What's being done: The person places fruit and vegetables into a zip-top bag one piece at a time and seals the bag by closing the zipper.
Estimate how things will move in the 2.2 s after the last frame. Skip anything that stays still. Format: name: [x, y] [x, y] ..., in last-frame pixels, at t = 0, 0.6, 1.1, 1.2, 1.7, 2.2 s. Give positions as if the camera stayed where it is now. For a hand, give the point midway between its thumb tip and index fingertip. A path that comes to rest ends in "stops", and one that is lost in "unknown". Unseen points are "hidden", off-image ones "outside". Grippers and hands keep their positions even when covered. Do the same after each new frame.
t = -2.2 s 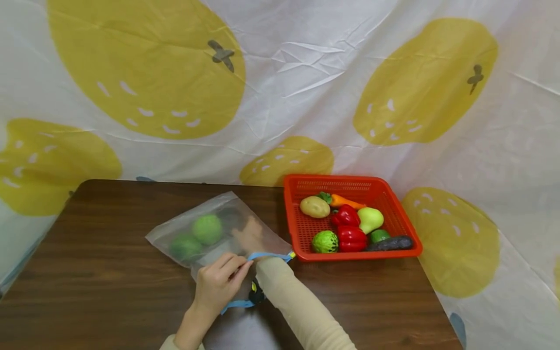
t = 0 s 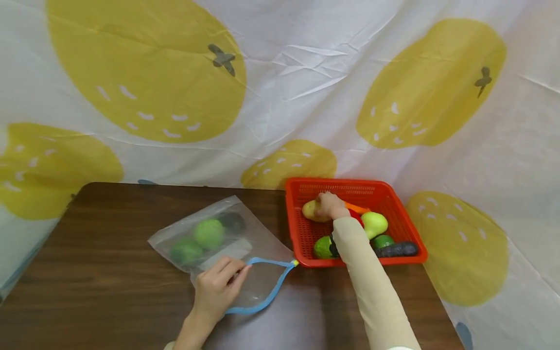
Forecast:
yellow potato: [315, 210] [315, 212] [314, 201] [315, 200] [318, 217] [288, 272]
right hand: [309, 205] [309, 206] [311, 199] [311, 197] [314, 213] [288, 262]

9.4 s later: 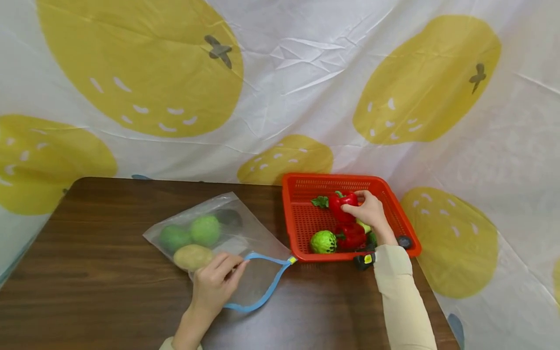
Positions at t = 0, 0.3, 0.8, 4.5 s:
red bell pepper: [344, 206] [340, 210] [318, 238] [222, 239]
right hand: [340, 199] [337, 203] [316, 228] [241, 268]

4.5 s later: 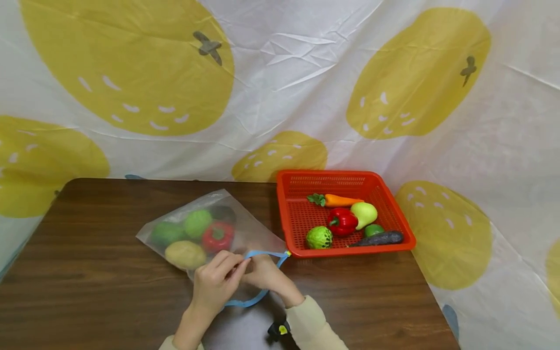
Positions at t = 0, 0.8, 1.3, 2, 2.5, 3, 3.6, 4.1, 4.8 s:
red bell pepper: [342, 222] [342, 222] [342, 222] [341, 221] [341, 221] [341, 221] [342, 211] [325, 220] [288, 262]
right hand: [236, 266] [314, 220] [328, 207] [333, 213] [332, 216] [334, 215] [337, 208] [324, 217] [290, 256]

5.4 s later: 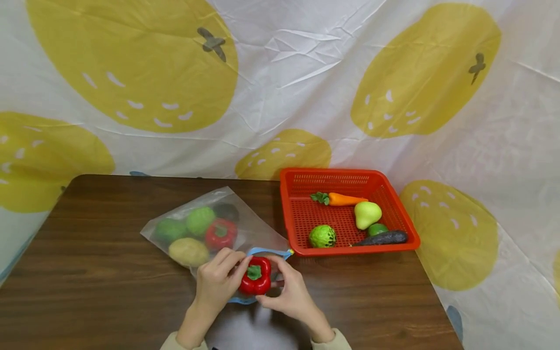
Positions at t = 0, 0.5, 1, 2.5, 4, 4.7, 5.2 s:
red bell pepper: [255, 275] [238, 257] [242, 251] [244, 231] [245, 225] stops
bumpy green custard apple: [322, 236] [322, 236] [322, 236] [322, 236] [322, 236] [322, 232] [320, 219]
right hand: [257, 268] [237, 261] [240, 256] [251, 251] [313, 229] [316, 225] [315, 216]

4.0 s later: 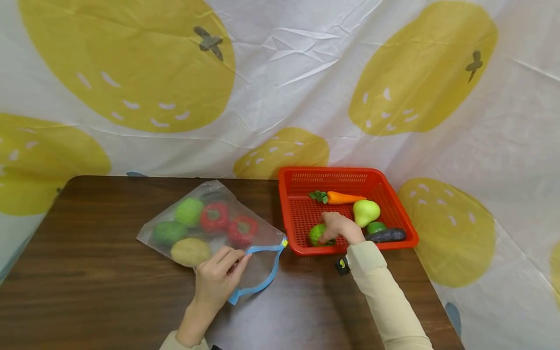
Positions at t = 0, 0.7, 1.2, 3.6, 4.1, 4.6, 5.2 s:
bumpy green custard apple: [321, 235] [321, 231] [319, 218] hidden hidden [218, 250] [218, 250]
right hand: [312, 228] [315, 224] [314, 215] unknown

